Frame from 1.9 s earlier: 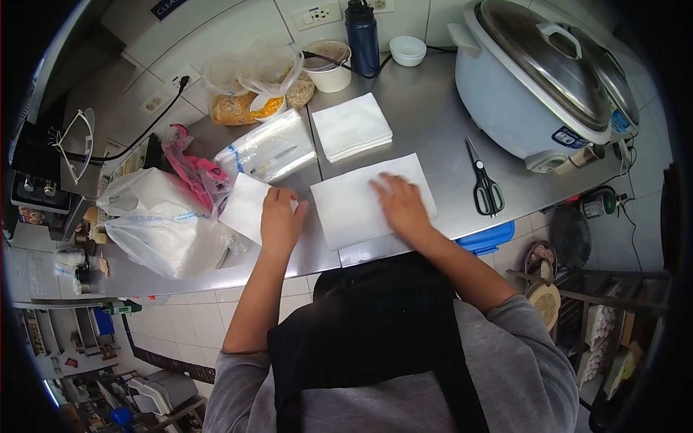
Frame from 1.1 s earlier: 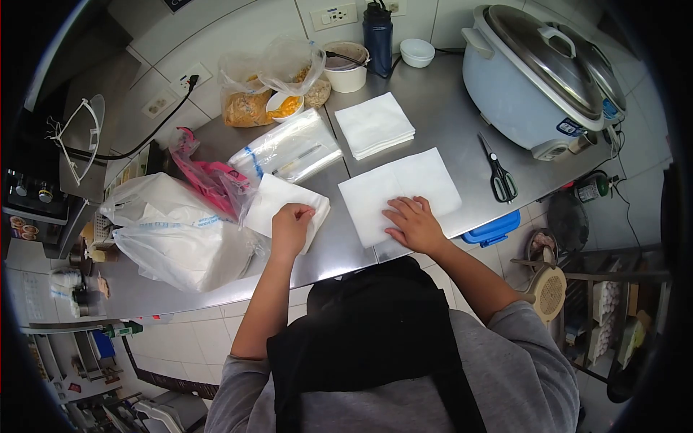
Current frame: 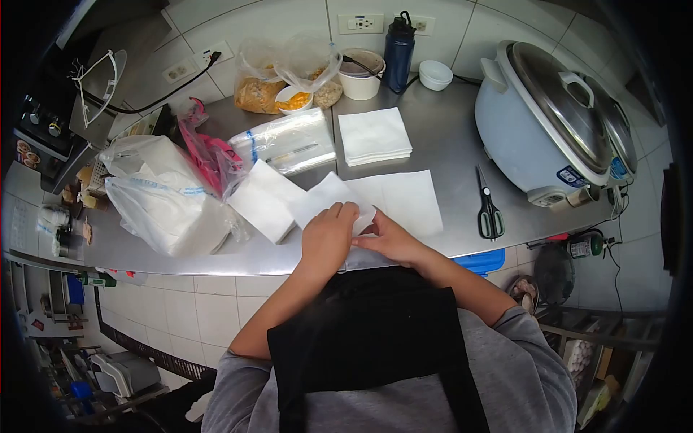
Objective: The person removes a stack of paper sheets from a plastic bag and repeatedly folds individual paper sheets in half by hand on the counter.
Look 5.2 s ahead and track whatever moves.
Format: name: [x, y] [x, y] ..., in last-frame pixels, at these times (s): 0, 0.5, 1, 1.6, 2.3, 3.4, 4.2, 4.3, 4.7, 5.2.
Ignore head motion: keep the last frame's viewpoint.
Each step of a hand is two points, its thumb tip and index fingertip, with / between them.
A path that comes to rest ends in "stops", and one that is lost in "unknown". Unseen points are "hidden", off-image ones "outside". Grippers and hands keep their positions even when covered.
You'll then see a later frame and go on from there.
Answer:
white paper sheet: [329, 201] [391, 220] [395, 205] [392, 206] [408, 199] stops
left hand: [352, 218]/[349, 215] [360, 199]/[356, 184] [342, 192]/[339, 177] [341, 190]/[336, 176] [299, 214]/[291, 207] [298, 214]/[293, 211] [300, 211]/[295, 209] [301, 211]/[296, 209] [298, 210]/[294, 209] [294, 209]/[289, 209]
right hand: [352, 240]/[352, 213] [424, 208]/[418, 197] [423, 187]/[428, 169] [424, 183]/[428, 167] [384, 250]/[378, 229] stops

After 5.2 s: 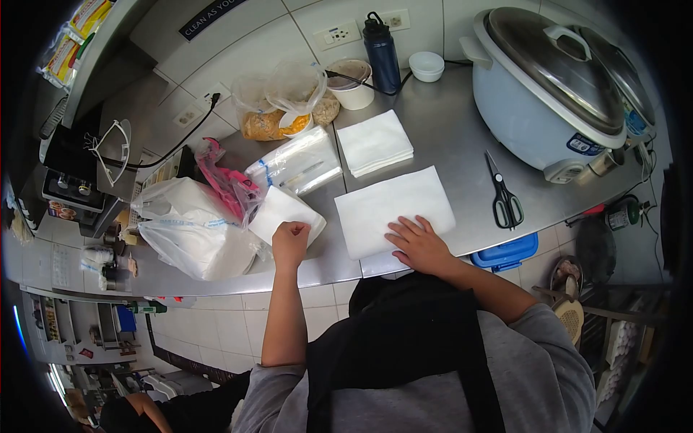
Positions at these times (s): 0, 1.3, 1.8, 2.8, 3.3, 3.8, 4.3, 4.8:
white paper sheet: [285, 216] [393, 252] [392, 214] [380, 207] [377, 197] stops
white paper sheet: hidden [283, 219] [283, 219] [283, 219] [283, 219] [283, 214] [339, 210] [390, 242]
left hand: [307, 227]/[303, 227] [370, 232]/[365, 226] [351, 200]/[347, 185] [342, 199]/[337, 179] [313, 226]/[306, 222] [307, 225]/[306, 224] [363, 224]/[362, 222] [366, 215]/[362, 216]
right hand: [396, 255]/[389, 236] [398, 237]/[395, 215] [428, 189]/[433, 170] [428, 191]/[432, 163] [384, 247]/[377, 228] [385, 246]/[379, 227] [372, 239]/[374, 211] [415, 223]/[408, 205]

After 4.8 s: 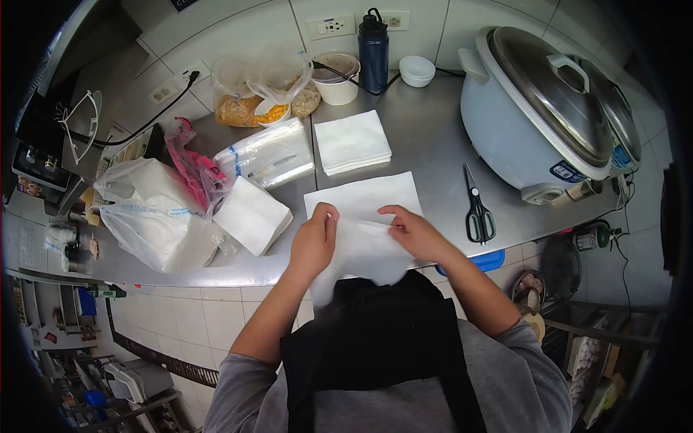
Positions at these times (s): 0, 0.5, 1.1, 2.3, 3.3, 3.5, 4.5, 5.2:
white paper sheet: [363, 251] [365, 218] [359, 216] [354, 198] [354, 198] [354, 198] hidden hidden
white paper sheet: [252, 214] [252, 214] [252, 214] [252, 214] [338, 251] [348, 253] [362, 213] [365, 211]
left hand: [338, 218]/[333, 218] [325, 197]/[318, 195] [317, 200]/[308, 198] [288, 220]/[278, 212] [328, 229]/[324, 224] [324, 217]/[319, 211] [315, 187]/[317, 170] [349, 214]/[331, 187]
right hand: [387, 231]/[381, 211] [398, 186]/[402, 168] [395, 183]/[401, 162] [341, 248]/[331, 223] [340, 239]/[335, 209] [385, 232]/[373, 213] [403, 184]/[407, 160] [369, 216]/[371, 189]

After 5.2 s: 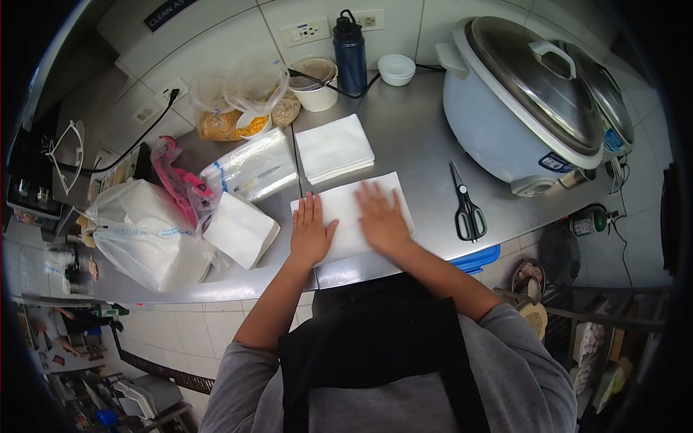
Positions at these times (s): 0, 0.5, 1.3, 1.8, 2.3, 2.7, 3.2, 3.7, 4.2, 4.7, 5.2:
white paper sheet: [351, 218] [381, 210] [397, 170] [405, 147] stops
white paper sheet: [240, 228] [240, 228] [240, 228] [240, 228] [240, 228] [240, 228] [240, 228] [235, 223] [353, 266] [358, 240] [361, 237]
stack of wide white paper sheets: [351, 219] [380, 211] [398, 168] [405, 148] stops
stack of square folded white papers: [335, 148] [333, 146] [315, 133] stops
left hand: [336, 222]/[316, 196] [338, 182]/[343, 159] [315, 155]/[323, 141] [297, 188]/[288, 166] [266, 244]/[255, 235] [258, 239]/[256, 238] [260, 238]/[256, 238] [257, 236]/[254, 236] [328, 258]/[323, 253] [313, 217]/[307, 211] [264, 242]/[260, 237]
right hand: [356, 222]/[355, 195] [380, 234]/[369, 213] unknown

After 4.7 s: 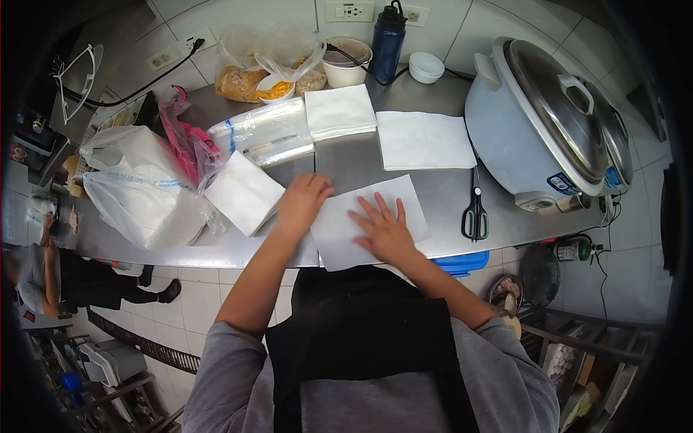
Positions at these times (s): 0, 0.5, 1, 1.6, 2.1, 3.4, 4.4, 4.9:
white paper sheet: [245, 192] [245, 192] [245, 192] [247, 187] [283, 193] [365, 224] [368, 222] [373, 218]
left hand: [328, 190]/[324, 183] [271, 209]/[267, 203] [269, 205]/[267, 204] [267, 203]/[262, 203] [299, 214]/[299, 211] [324, 202]/[311, 198] [321, 201]/[311, 195] [286, 209]/[278, 197]
right hand: [362, 236]/[355, 211] [344, 245]/[340, 215] [346, 242]/[345, 215] [347, 242]/[347, 215] [341, 242]/[346, 213] [411, 186]/[410, 174] [414, 187]/[412, 169] [350, 239]/[346, 211]

